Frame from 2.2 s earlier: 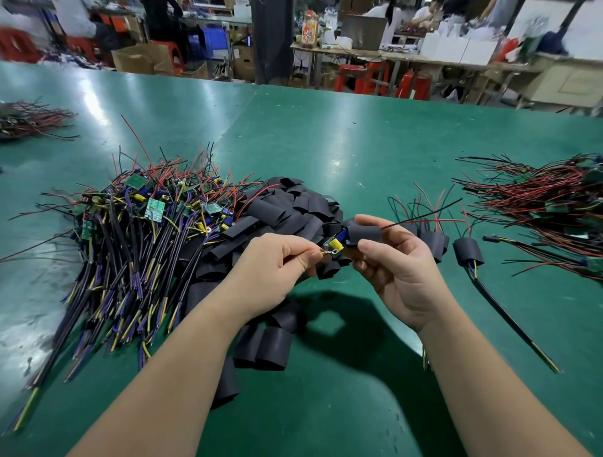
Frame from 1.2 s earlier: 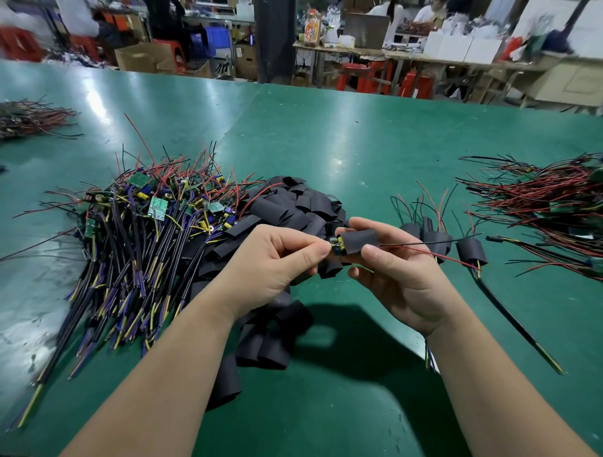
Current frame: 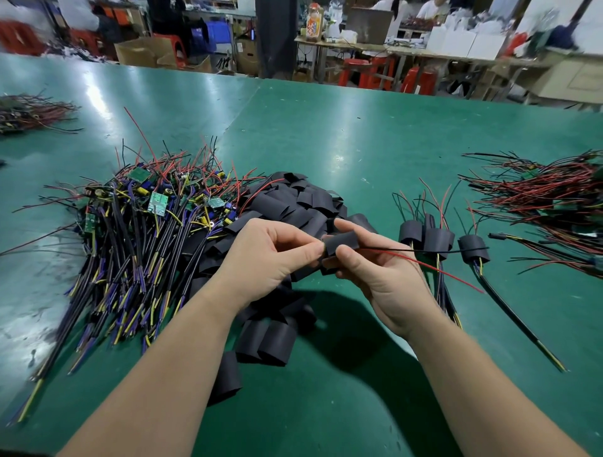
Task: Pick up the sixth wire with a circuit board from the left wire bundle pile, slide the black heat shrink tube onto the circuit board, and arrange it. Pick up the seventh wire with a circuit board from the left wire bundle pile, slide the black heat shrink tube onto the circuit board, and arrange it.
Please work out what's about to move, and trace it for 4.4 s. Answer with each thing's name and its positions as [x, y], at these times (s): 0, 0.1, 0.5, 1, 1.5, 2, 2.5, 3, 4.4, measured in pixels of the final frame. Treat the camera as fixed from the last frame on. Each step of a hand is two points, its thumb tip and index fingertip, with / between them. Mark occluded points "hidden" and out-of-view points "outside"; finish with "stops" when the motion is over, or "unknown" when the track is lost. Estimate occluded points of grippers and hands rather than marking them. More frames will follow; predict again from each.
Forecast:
wire with circuit board: [327, 247] [326, 246] [345, 231] [429, 258] [417, 253] [415, 251] stops
black heat shrink tube: [340, 243] [339, 243] [364, 225] [421, 235] [413, 232] [411, 232] stops
wire with circuit board: [157, 203] [157, 203] [157, 203] [157, 203] [159, 202] [223, 177] [355, 226] [344, 224] [323, 235]
left hand: [320, 247]/[324, 250] [320, 247]/[321, 249] [318, 230]/[317, 242] [256, 212]/[260, 218] [218, 230]/[198, 221] [219, 184]/[225, 163] [331, 244]/[321, 197] [317, 234]/[321, 226] [308, 237]/[313, 242]
right hand: [341, 253]/[333, 222] [340, 251]/[333, 218] [362, 234]/[364, 223] [422, 233]/[435, 228] [434, 256]/[424, 270] [380, 243]/[371, 235] [316, 267]/[309, 237] [356, 223]/[327, 243] [322, 275]/[346, 265]

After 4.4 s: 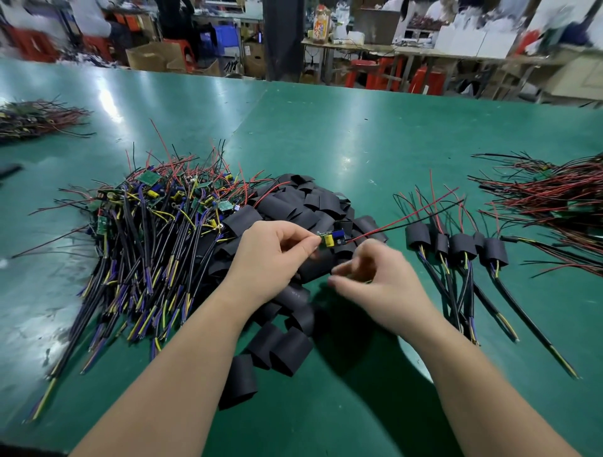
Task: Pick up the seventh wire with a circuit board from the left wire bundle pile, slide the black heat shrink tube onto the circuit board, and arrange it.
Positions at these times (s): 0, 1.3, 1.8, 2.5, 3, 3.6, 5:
wire with circuit board: [332, 238] [312, 241] [313, 239] [319, 248] [321, 255] [325, 259] [332, 241]
black heat shrink tube: [301, 318] [457, 204] [451, 199] [449, 199] [450, 198] [437, 208] [362, 243]
left hand: [316, 239]/[321, 245] [299, 240]/[298, 254] [301, 236]/[301, 253] [305, 246]/[304, 258] [307, 253]/[304, 268] [312, 255]/[309, 264] [318, 241]/[315, 259]
right hand: [330, 277]/[355, 268] [462, 202]/[481, 182] [454, 206]/[471, 182] [451, 206]/[465, 180] [453, 208]/[467, 176] [442, 210]/[445, 191] [361, 260]/[365, 232]

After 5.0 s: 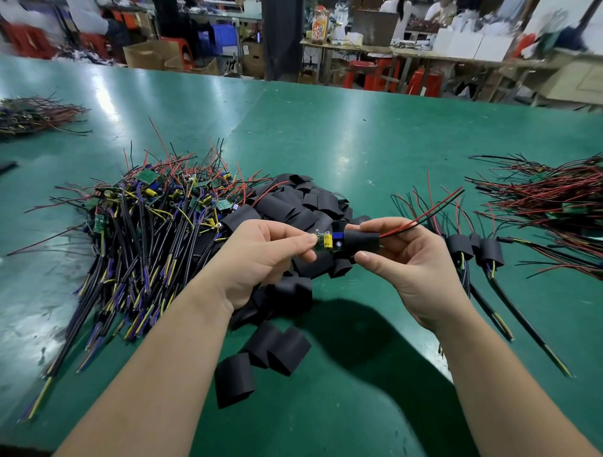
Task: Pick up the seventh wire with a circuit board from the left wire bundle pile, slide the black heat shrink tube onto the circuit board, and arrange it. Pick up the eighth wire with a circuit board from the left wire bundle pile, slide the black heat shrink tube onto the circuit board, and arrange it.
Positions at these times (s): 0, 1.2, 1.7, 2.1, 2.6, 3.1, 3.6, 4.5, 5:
wire with circuit board: [331, 240] [329, 250] [327, 246] [325, 239] [322, 246] [320, 252] [340, 236] [419, 255] [418, 253]
black heat shrink tube: [360, 242] [344, 248] [343, 245] [339, 238] [332, 246] [338, 249] [361, 229] [413, 235] [412, 234]
wire with circuit board: hidden hidden hidden hidden hidden hidden hidden [210, 215] [205, 197]
left hand: [316, 240]/[313, 259] [318, 247]/[320, 257] [318, 243]/[319, 254] [317, 239]/[315, 253] [320, 247]/[319, 257] [323, 253]/[315, 252] [320, 243]/[330, 241] [199, 220]/[192, 204] [215, 204]/[192, 166]
right hand: [359, 260]/[363, 232] [353, 263]/[344, 234] [341, 261]/[337, 227] [358, 246]/[345, 215] [356, 250]/[342, 224] [349, 249]/[335, 234] [365, 239]/[362, 211] [423, 241]/[420, 228] [404, 243]/[396, 228]

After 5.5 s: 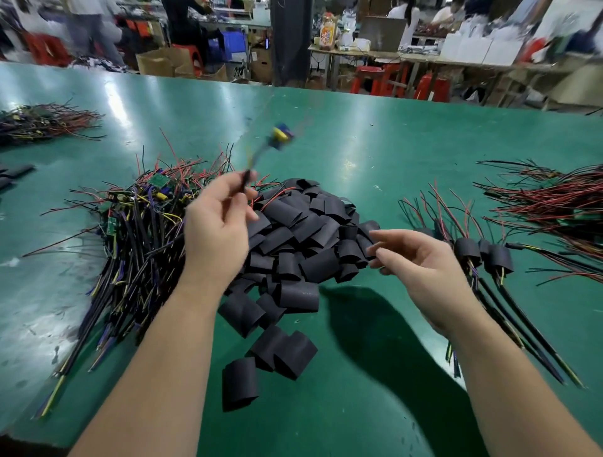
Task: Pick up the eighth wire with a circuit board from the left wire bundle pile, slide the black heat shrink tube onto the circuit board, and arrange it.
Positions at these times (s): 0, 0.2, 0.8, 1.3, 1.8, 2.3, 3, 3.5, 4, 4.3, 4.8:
wire with circuit board: [280, 137] [362, 221] [357, 245] [354, 254] [331, 239] [325, 231] [303, 250] [309, 222] [310, 225] [298, 209] [294, 209]
black heat shrink tube: [295, 354] [295, 354] [295, 354] [295, 354] [295, 354] [314, 347] [354, 309] [465, 210] [444, 215] [436, 215] [433, 213]
left hand: [237, 193]/[253, 171] [294, 227]/[318, 210] [330, 247]/[341, 232] [334, 256]/[338, 247] [314, 237]/[318, 243] [309, 229]/[319, 237] [288, 245]/[297, 259] [288, 222]/[297, 237] [288, 225]/[297, 240] [278, 214]/[286, 226] [274, 212]/[284, 222]
right hand: [377, 254]/[368, 237] [361, 255]/[356, 220] [358, 258]/[350, 231] [345, 263]/[346, 247] [322, 334]/[332, 309] [295, 376]/[296, 342] [340, 326]/[330, 297] [470, 207]/[475, 202] [465, 205]/[434, 211] [459, 202]/[424, 203] [469, 206]/[421, 203]

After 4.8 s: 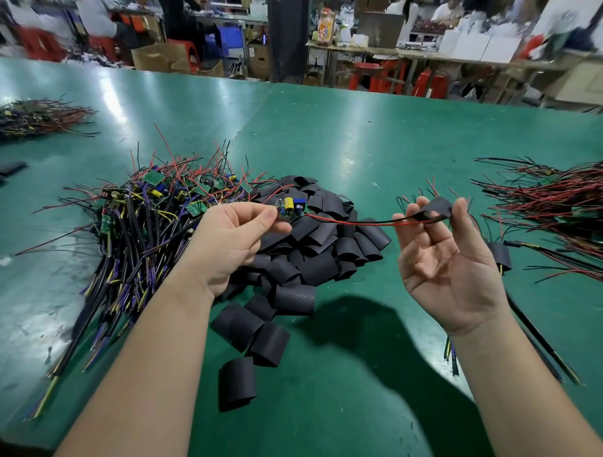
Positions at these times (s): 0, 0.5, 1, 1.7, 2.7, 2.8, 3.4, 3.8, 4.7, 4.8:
wire with circuit board: [291, 206] [291, 205] [331, 217] [339, 233] [333, 232] [332, 233] [335, 225] [336, 232] [344, 234] [345, 235]
black heat shrink tube: [432, 210] [415, 212] [371, 230] [373, 231] [350, 242] [349, 243] [356, 228] [357, 232] [359, 238] [358, 239]
left hand: [271, 209]/[281, 220] [271, 207]/[279, 218] [309, 220]/[320, 224] [320, 236]/[331, 251] [319, 230]/[325, 219] [319, 232]/[326, 220] [322, 227]/[328, 219] [329, 232]/[338, 225] [330, 237]/[338, 228] [329, 238]/[339, 230]
right hand: [469, 204]/[420, 200] [426, 211]/[419, 201] [377, 234]/[375, 210] [376, 252]/[377, 214] [358, 246]/[345, 234] [358, 246]/[344, 238] [376, 233]/[362, 214] [364, 241]/[359, 220] [366, 238]/[356, 223] [371, 234]/[356, 222]

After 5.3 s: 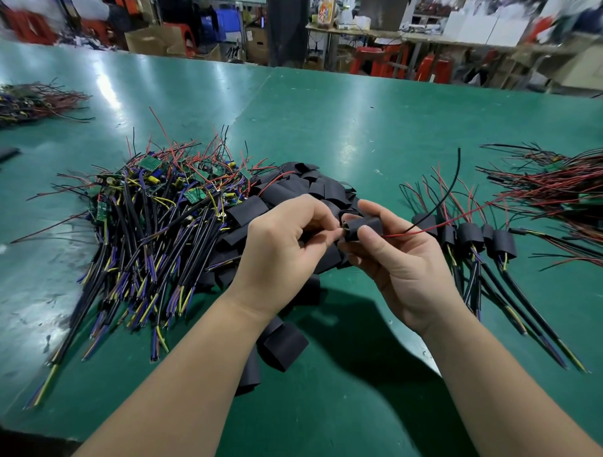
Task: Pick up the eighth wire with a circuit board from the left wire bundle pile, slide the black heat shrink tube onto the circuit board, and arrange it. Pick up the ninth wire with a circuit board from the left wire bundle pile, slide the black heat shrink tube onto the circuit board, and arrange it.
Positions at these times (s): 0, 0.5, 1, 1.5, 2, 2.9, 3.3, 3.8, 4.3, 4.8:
wire with circuit board: [343, 231] [343, 222] [336, 224] [334, 218] [332, 220] [429, 243] [430, 241] hidden hidden hidden
black heat shrink tube: [363, 228] [362, 221] [362, 226] [362, 219] [361, 222] [427, 225] [427, 226] [435, 223] [448, 218] [448, 218]
wire with circuit board: hidden hidden hidden hidden hidden hidden hidden [211, 187] [293, 122] [385, 201]
left hand: [331, 225]/[331, 224] [344, 222]/[339, 205] [337, 221]/[334, 215] [334, 217]/[329, 212] [333, 220]/[327, 215] [281, 206]/[288, 204] [225, 209]/[213, 180] [217, 204]/[178, 159] [224, 161]/[229, 149] [289, 204]/[300, 217]
right hand: [361, 234]/[355, 206] [379, 220]/[366, 201] [363, 231]/[355, 203] [376, 221]/[359, 200] [371, 222]/[355, 199] [444, 236]/[446, 216] [424, 236]/[420, 226] [388, 233]/[383, 212] [368, 240]/[358, 232] [390, 216]/[394, 184]

